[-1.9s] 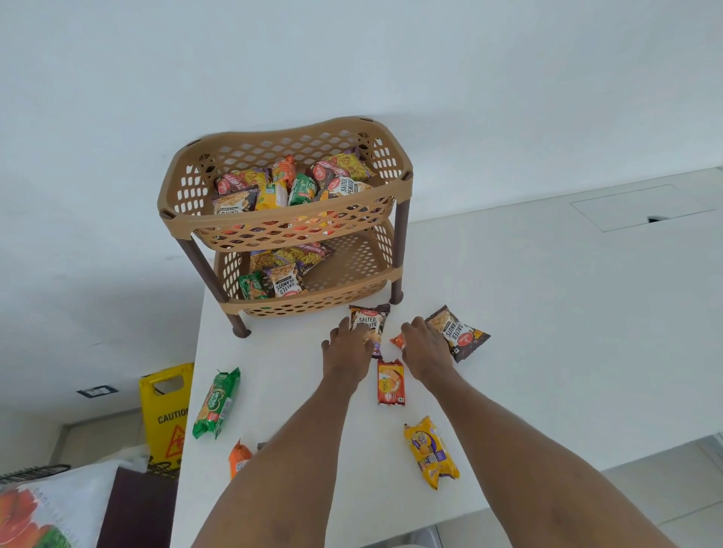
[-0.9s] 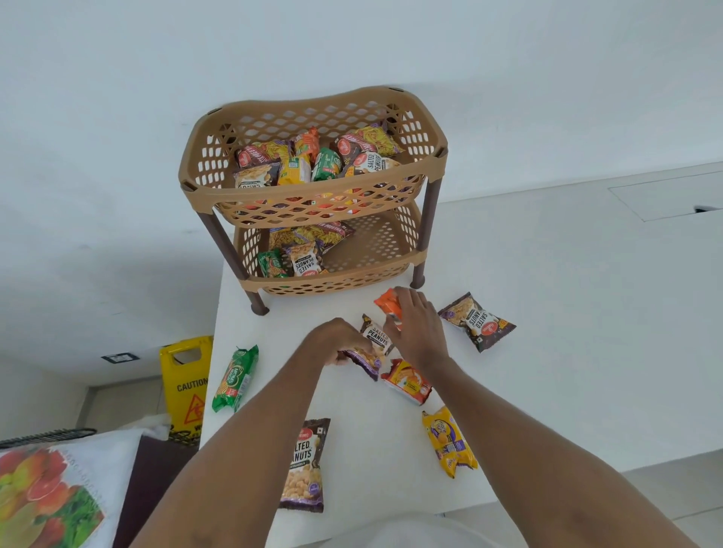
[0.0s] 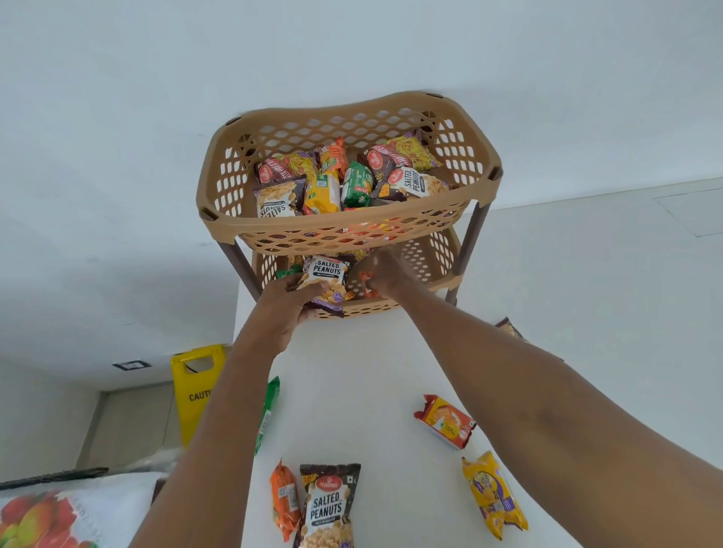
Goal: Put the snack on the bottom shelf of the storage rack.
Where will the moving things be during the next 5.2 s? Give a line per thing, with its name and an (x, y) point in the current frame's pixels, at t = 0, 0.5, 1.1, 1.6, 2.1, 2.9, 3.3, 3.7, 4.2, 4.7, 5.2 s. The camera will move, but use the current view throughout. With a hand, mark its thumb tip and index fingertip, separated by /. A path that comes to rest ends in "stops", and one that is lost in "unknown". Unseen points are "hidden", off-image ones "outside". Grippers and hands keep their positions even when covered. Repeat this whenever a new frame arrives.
salted peanuts packet: (325, 280) (364, 272) (393, 264) (394, 254) (396, 243) stops
red and yellow biscuit packet: (446, 420) (446, 420) (446, 420) (446, 420) (446, 420) (446, 420) (430, 411) (389, 384) (348, 289) (347, 280) (351, 281)
salted peanuts packet: (508, 328) (508, 328) (508, 328) (508, 328) (508, 328) (500, 339) (461, 360) (435, 365) (399, 284) (397, 259) (407, 268)
left hand: (326, 287)/(321, 277) (361, 257)/(349, 247) (361, 285)/(355, 290) (363, 283)/(357, 295) (366, 300)/(356, 293) (443, 443)/(458, 402) (418, 430)/(424, 391) (382, 404)/(380, 366) (349, 306)/(330, 274) (346, 295)/(329, 270) (354, 293)/(334, 272)
right hand: (370, 285)/(373, 266) (365, 257)/(369, 260) (407, 269)/(403, 251) (388, 259)/(383, 248) (399, 270)/(397, 267) (517, 361)/(520, 348) (466, 375)/(476, 354) (429, 379)/(442, 352) (400, 282)/(402, 267) (402, 236)/(426, 234) (414, 267)/(415, 237)

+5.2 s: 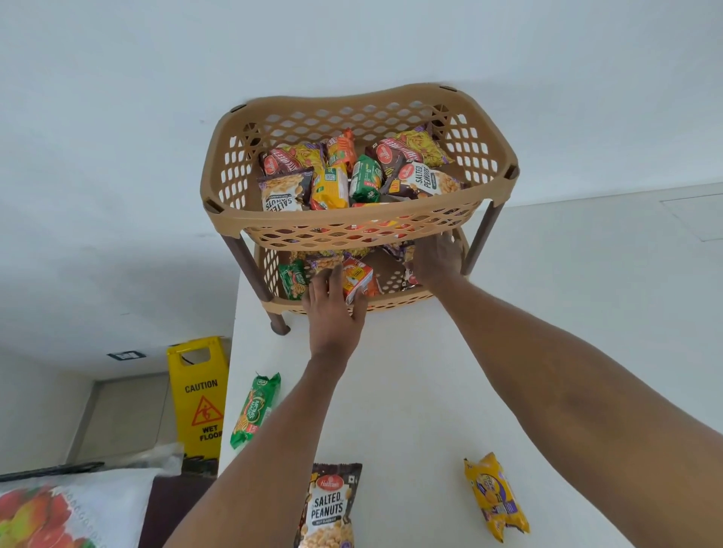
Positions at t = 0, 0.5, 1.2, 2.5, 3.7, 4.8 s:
red and yellow biscuit packet: (356, 278) (360, 276) (381, 264) (387, 259) stops
salted peanuts packet: (411, 266) hidden hidden (425, 259) stops
green biscuit packet: (256, 409) (256, 409) (256, 409) (265, 392) (372, 378) (354, 353)
salted peanuts packet: (329, 506) (329, 506) (329, 506) (329, 506) (414, 433) (411, 430)
orange biscuit packet: (287, 510) (287, 510) (287, 510) (287, 510) (388, 488) (370, 465)
left hand: (359, 290)/(338, 268) (363, 288)/(339, 258) (359, 292)/(360, 284) (274, 406)/(264, 374) (380, 403)/(371, 374) (324, 419)/(316, 389)
right hand: (419, 265)/(421, 234) (391, 264)/(379, 241) (386, 277)/(387, 238) (304, 466)/(305, 431) (407, 427)/(410, 384) (370, 359)/(362, 332)

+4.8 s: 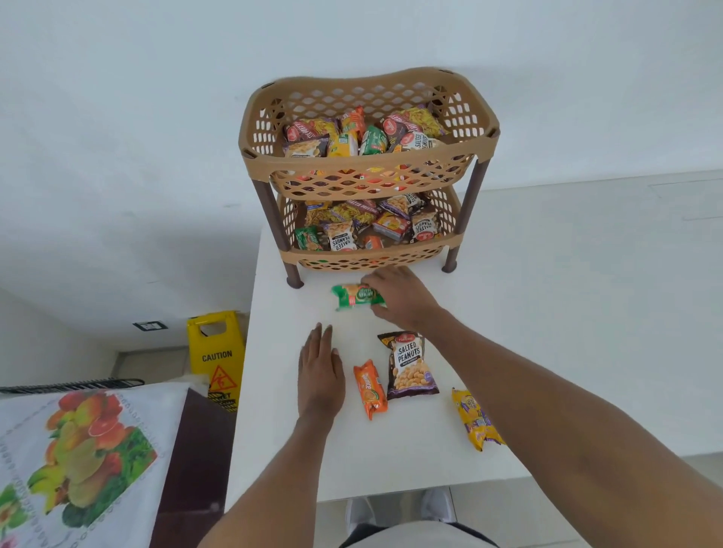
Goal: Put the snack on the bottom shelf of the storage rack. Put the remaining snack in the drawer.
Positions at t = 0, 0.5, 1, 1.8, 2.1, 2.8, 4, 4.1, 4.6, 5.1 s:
green biscuit packet: (359, 295) (383, 226) (374, 233) stops
white drawer: hidden hidden hidden hidden hidden (362, 535) (377, 506) (380, 509) outside outside
left hand: (332, 352)/(325, 328) (336, 356)/(329, 335) (339, 353)/(332, 337) (338, 358)/(329, 338) (334, 365)/(328, 341) (300, 440)/(301, 407) (308, 446)/(298, 408) (308, 446)/(298, 407) (309, 439)/(295, 404) (312, 430)/(295, 397)
right hand: (373, 299)/(367, 277) (393, 236)/(400, 218) (394, 242)/(388, 239) (382, 248)/(386, 238) (406, 308)/(402, 303) (406, 502)/(402, 524) (410, 507)/(401, 519) (411, 516)/(402, 526) outside outside

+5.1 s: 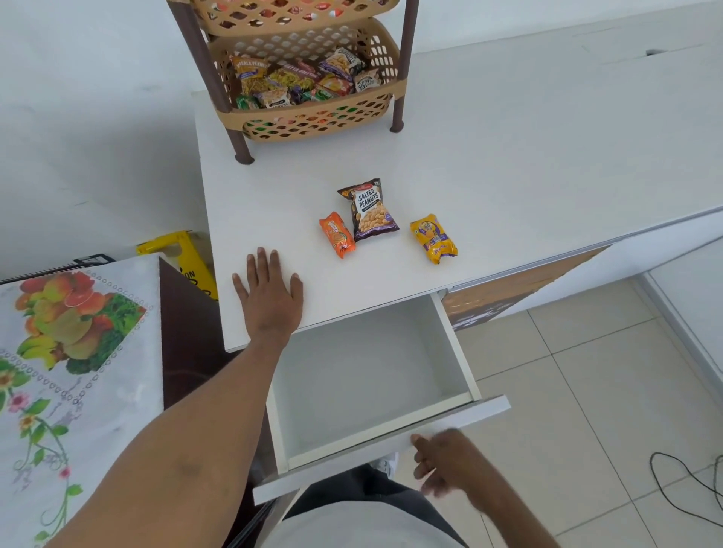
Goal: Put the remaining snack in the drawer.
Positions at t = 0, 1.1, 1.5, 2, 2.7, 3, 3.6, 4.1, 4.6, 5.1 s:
salted peanuts packet: (368, 209) (368, 209) (368, 209) (368, 209) (368, 209) (365, 209) (391, 236) (365, 369) (365, 361) (362, 346)
yellow biscuit packet: (434, 238) (398, 364) (383, 347) (382, 351) (387, 336) stops
right hand: (416, 433)/(419, 459) (387, 372)/(400, 358) (382, 363)/(396, 345) (379, 366)/(396, 345) (370, 197)/(387, 194) (355, 203)/(374, 199) (383, 238)/(377, 229) (356, 374)/(361, 362) (363, 364)/(367, 347) (322, 239)/(341, 224)

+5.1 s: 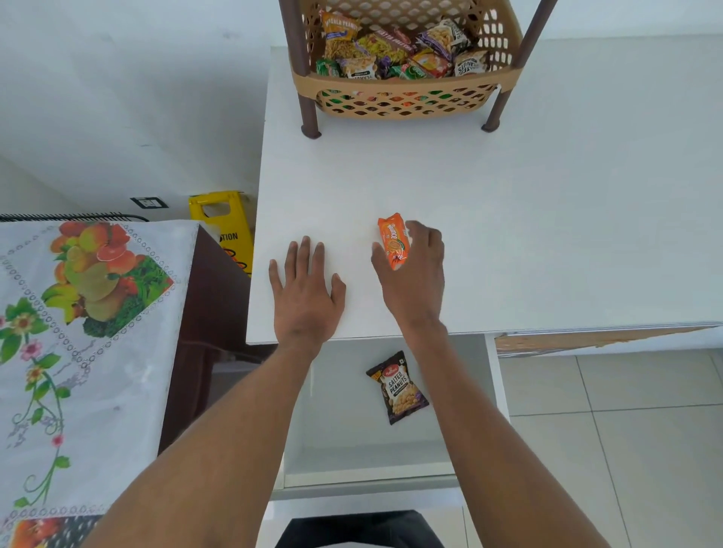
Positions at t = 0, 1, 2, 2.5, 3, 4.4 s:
orange biscuit packet: (394, 240) (351, 388) (377, 453) (377, 453) (377, 453) hidden
white drawer: (390, 416) (390, 416) (390, 416) (395, 417) (393, 377) (370, 353)
left hand: (332, 273)/(314, 246) (331, 275)/(312, 245) (331, 276)/(313, 247) (331, 279)/(314, 248) (356, 339)/(344, 295) (325, 358)/(343, 319)
right hand: (378, 246)/(404, 232) (348, 413)/(367, 385) (373, 419)/(387, 390) (394, 441)/(413, 393) (387, 366)/(408, 325) (421, 349)/(400, 334)

